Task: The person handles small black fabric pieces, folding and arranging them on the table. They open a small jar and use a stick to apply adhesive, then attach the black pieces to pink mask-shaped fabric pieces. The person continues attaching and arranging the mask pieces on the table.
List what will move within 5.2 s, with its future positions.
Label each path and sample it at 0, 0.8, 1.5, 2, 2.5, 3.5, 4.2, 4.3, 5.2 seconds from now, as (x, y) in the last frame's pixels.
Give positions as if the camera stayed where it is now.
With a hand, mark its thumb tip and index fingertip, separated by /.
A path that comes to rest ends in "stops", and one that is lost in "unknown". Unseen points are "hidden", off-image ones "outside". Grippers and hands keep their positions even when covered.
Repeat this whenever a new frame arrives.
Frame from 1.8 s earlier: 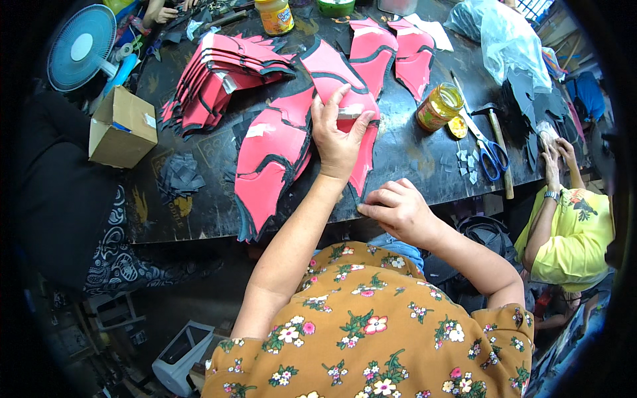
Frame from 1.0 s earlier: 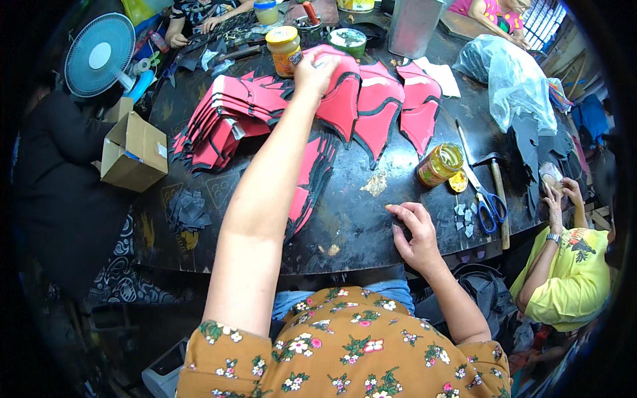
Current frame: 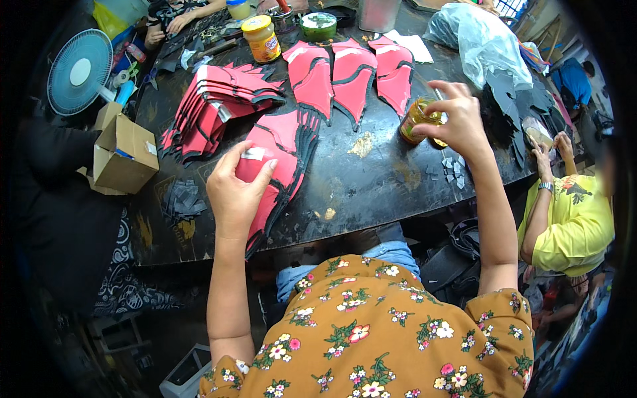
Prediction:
pink fabric piece with black trim: (267, 167) (336, 206) (333, 207) (336, 207) (334, 117) (340, 105) (436, 82) (435, 78) (436, 75)
pink fabric piece with black trim: hidden (264, 169) (264, 169) (264, 169) (264, 169) (264, 169) (264, 169) (266, 162) (341, 209)
left hand: (270, 164)/(249, 144) (335, 228)/(330, 189) (333, 229)/(329, 200) (337, 231)/(334, 200) (350, 134)/(335, 111) (353, 127)/(340, 95) (277, 153)/(233, 121) (286, 175)/(245, 144) (347, 231)/(342, 201)
right hand: (419, 127)/(431, 110) (410, 166)/(415, 129) (385, 180)/(369, 170) (388, 179)/(371, 171) (385, 194)/(367, 186) (402, 167)/(413, 124) (444, 66)/(457, 45) (441, 69)/(458, 53) (444, 113)/(452, 96)

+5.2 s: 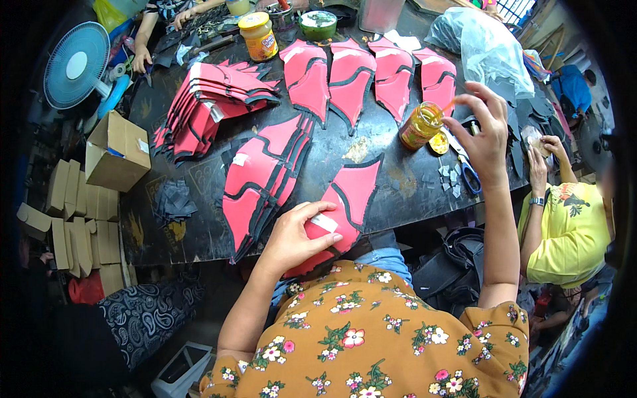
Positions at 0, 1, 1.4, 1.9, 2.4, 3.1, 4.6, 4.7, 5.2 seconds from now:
pink fabric piece with black trim: (333, 217) (335, 216) (346, 193) (317, 125) (318, 124) (316, 124) (424, 72) stops
pink fabric piece with black trim: (251, 181) (251, 181) (251, 181) (251, 181) (251, 181) (251, 181) (326, 195) (335, 209) (334, 209)
left hand: (339, 238)/(334, 207) (337, 240)/(331, 206) (349, 227)/(342, 185) (337, 139)/(314, 115) (339, 138)/(316, 114) (336, 140)/(315, 116) (342, 228)/(328, 177) (347, 235)/(335, 198) (345, 237)/(334, 201)
right hand: (444, 121)/(453, 103) (398, 173)/(382, 159) (430, 151)/(432, 137) (437, 119)/(451, 103) (374, 197)/(353, 184) (374, 216)/(357, 208) (421, 138)/(429, 115) (439, 118)/(450, 102) (401, 172)/(388, 157)

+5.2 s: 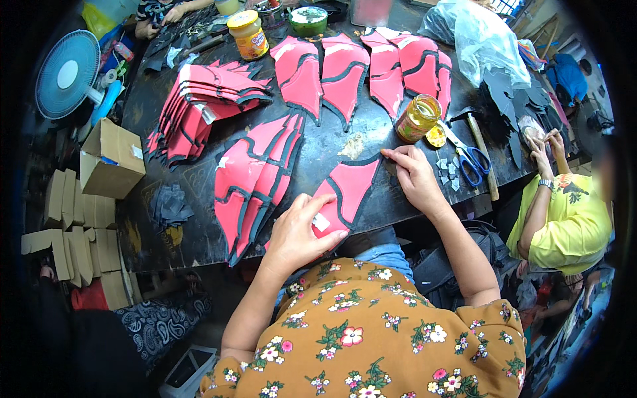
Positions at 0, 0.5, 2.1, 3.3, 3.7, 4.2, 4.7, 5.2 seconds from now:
pink fabric piece with black trim: (331, 207) (334, 207) (305, 113) (370, 61) stops
pink fabric piece with black trim: (238, 179) (238, 179) (238, 179) (238, 179) (243, 188) (314, 200) (326, 209) (327, 215)
left hand: (344, 235)/(331, 199) (344, 236)/(330, 198) (330, 127)/(302, 102) (364, 57)/(352, 26) (265, 181)/(231, 138) (326, 239)/(315, 180) (338, 246)/(331, 204) (330, 247)/(320, 198)
right hand: (398, 167)/(384, 152) (393, 184)/(376, 173) (363, 185)/(346, 175) (396, 194)/(390, 172) (407, 167)/(419, 138) (418, 123)/(430, 107) (400, 172)/(387, 161) (390, 201)/(371, 189)

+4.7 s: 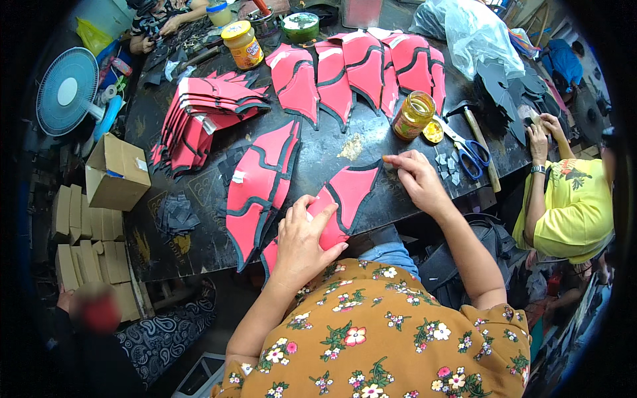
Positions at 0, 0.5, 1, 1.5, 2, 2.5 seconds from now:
pink fabric piece with black trim: (328, 211) (329, 216) (306, 132) (303, 130) (303, 129) (309, 101)
left hand: (342, 246)/(333, 205) (335, 248)/(322, 201) (328, 149)/(302, 122) (330, 138)/(304, 118) (330, 138)/(304, 119) (326, 111)/(296, 87)
right hand: (399, 170)/(386, 160) (391, 199)/(372, 188) (404, 165)/(393, 147) (359, 207)/(338, 195) (355, 222)/(336, 209) (378, 202)/(366, 193)

